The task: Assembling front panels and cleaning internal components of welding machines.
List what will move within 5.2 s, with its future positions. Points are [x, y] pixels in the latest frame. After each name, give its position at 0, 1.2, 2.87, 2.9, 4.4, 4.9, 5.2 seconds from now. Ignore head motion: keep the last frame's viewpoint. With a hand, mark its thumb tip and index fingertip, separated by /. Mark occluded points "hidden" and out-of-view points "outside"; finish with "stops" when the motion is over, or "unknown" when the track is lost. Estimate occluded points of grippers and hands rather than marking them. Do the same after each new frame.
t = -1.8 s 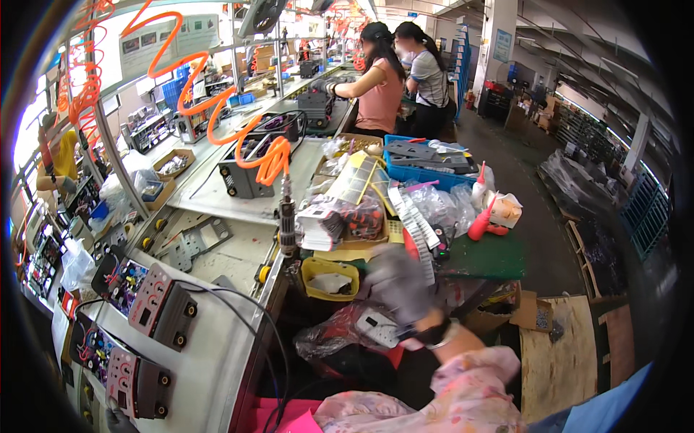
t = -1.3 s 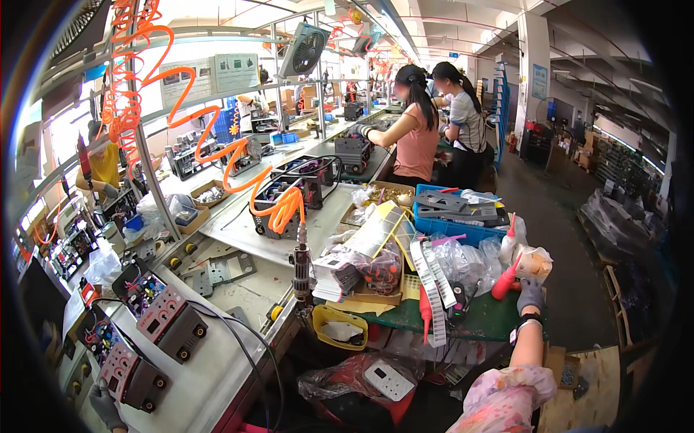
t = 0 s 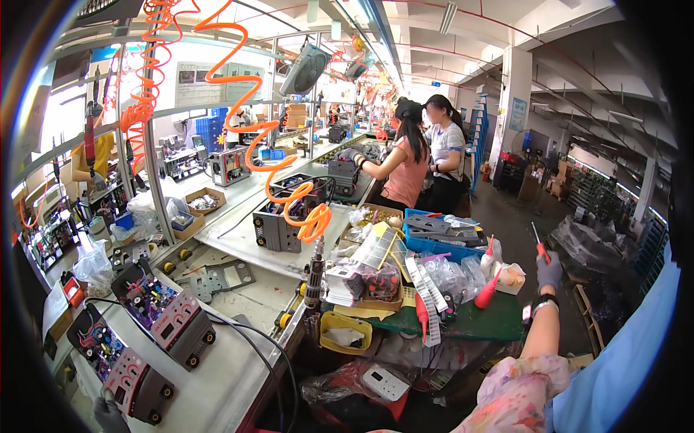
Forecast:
red-handled screwdriver: [541, 249] [470, 218] hidden hidden hidden hidden hidden
left hand: [108, 391]/[114, 403] [100, 399]/[109, 413] [121, 401]/[121, 410] [121, 401]/[120, 410] unknown
right hand: [541, 255]/[547, 253] [475, 210]/[472, 215] [142, 360]/[138, 345] [141, 360]/[138, 346] [377, 268]/[381, 259] [380, 256]/[386, 252] [378, 253]/[381, 250]

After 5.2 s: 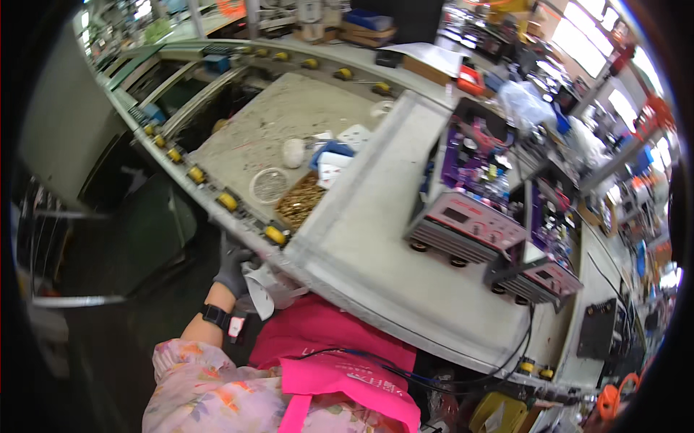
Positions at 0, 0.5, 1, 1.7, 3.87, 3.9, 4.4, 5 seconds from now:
left hand: [244, 252]/[248, 251] [273, 218]/[277, 216] [313, 228]/[317, 226] [334, 263]/[339, 260] [445, 332]/[453, 335] [445, 330]/[453, 334] [450, 324]/[451, 334] [447, 316]/[454, 326]
right hand: [552, 428]/[553, 429] [546, 425]/[550, 420] [535, 432]/outside [539, 424]/[539, 427] [555, 429]/[556, 426] [553, 429]/[554, 427] [540, 424]/[542, 422] [556, 432]/outside

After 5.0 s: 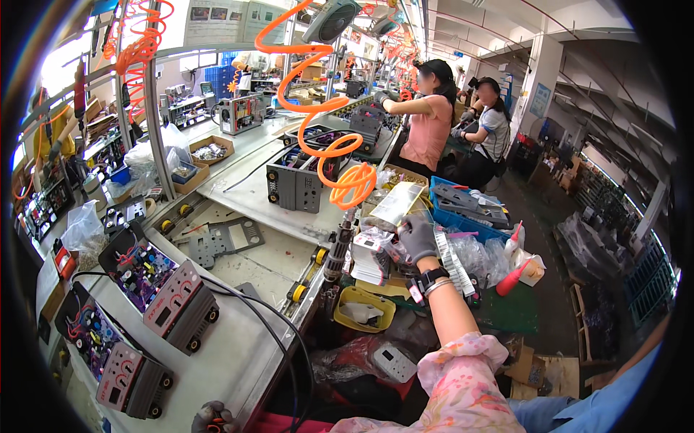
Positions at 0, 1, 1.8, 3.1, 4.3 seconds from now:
orange and black knob: hidden [256, 354] [206, 283] hidden hidden
orange and black knob: hidden hidden outside outside [213, 425]
left hand: [205, 409]/[218, 401] [192, 411]/[207, 416] [181, 417]/[195, 417] [187, 417]/[204, 416] [190, 402]/[209, 406]
right hand: [401, 227]/[404, 222] [246, 364]/[239, 346] [204, 286]/[194, 274] [214, 291]/[204, 279] [185, 307]/[192, 291]

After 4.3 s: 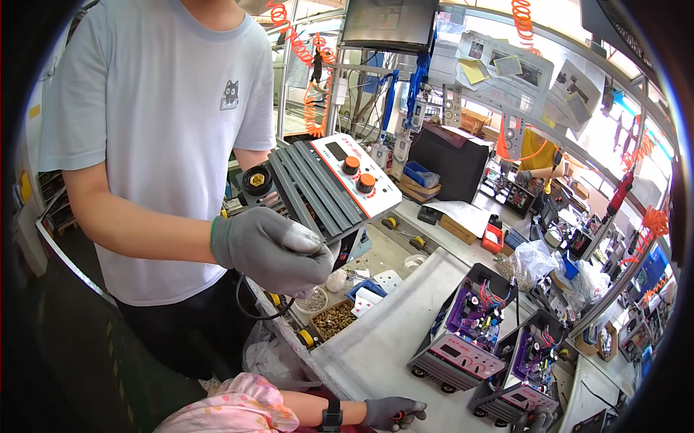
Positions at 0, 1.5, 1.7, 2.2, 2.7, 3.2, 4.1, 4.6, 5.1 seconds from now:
left hand: [427, 403]/[421, 418] [427, 405]/[423, 419] [427, 405]/[424, 419] [424, 406]/[422, 420] outside outside/[261, 375] [425, 413]/[425, 419] stops

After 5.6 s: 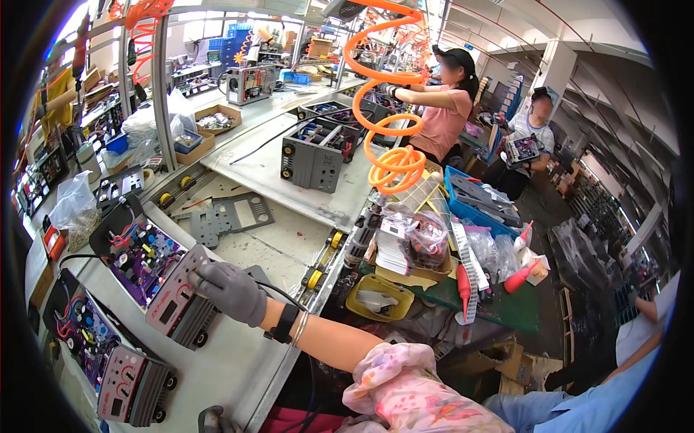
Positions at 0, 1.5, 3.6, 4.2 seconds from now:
left hand: [208, 415]/[221, 407] [229, 406]/[226, 386] [212, 407]/[217, 395] [210, 410]/[216, 400]
right hand: [199, 290]/[193, 277] [242, 412]/[209, 396] unknown

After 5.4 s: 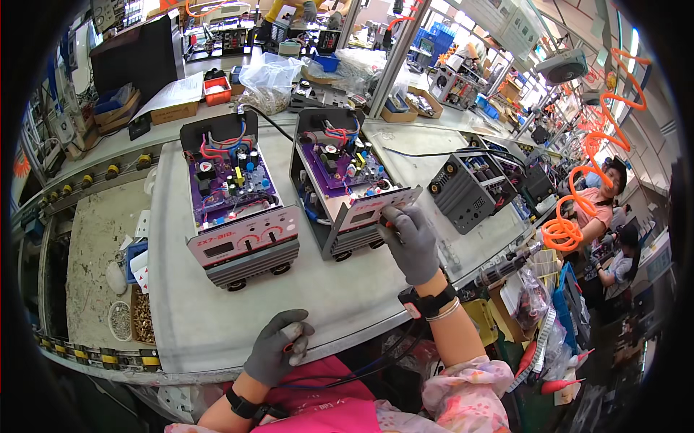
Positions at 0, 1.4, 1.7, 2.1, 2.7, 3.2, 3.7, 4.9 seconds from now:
orange and black knob: hidden hidden hidden [320, 250] [286, 243] [279, 239] [287, 238] hidden
orange and black knob: [288, 347] hidden hidden [293, 344] [297, 335] [297, 335] hidden [262, 252]
left hand: [294, 327]/[302, 315] [291, 321]/[301, 321] [295, 322]/[305, 322] [284, 318]/[304, 312] [282, 314]/[309, 314] [284, 314]/[310, 314] [245, 307]/[292, 306] [239, 332]/[260, 324]
right hand: [382, 227]/[387, 211] [297, 338]/[283, 320] [303, 330]/[293, 318] [315, 260]/[313, 239] [278, 245]/[276, 229] [275, 243]/[275, 231] [283, 354]/[264, 338] [262, 251]/[252, 236]

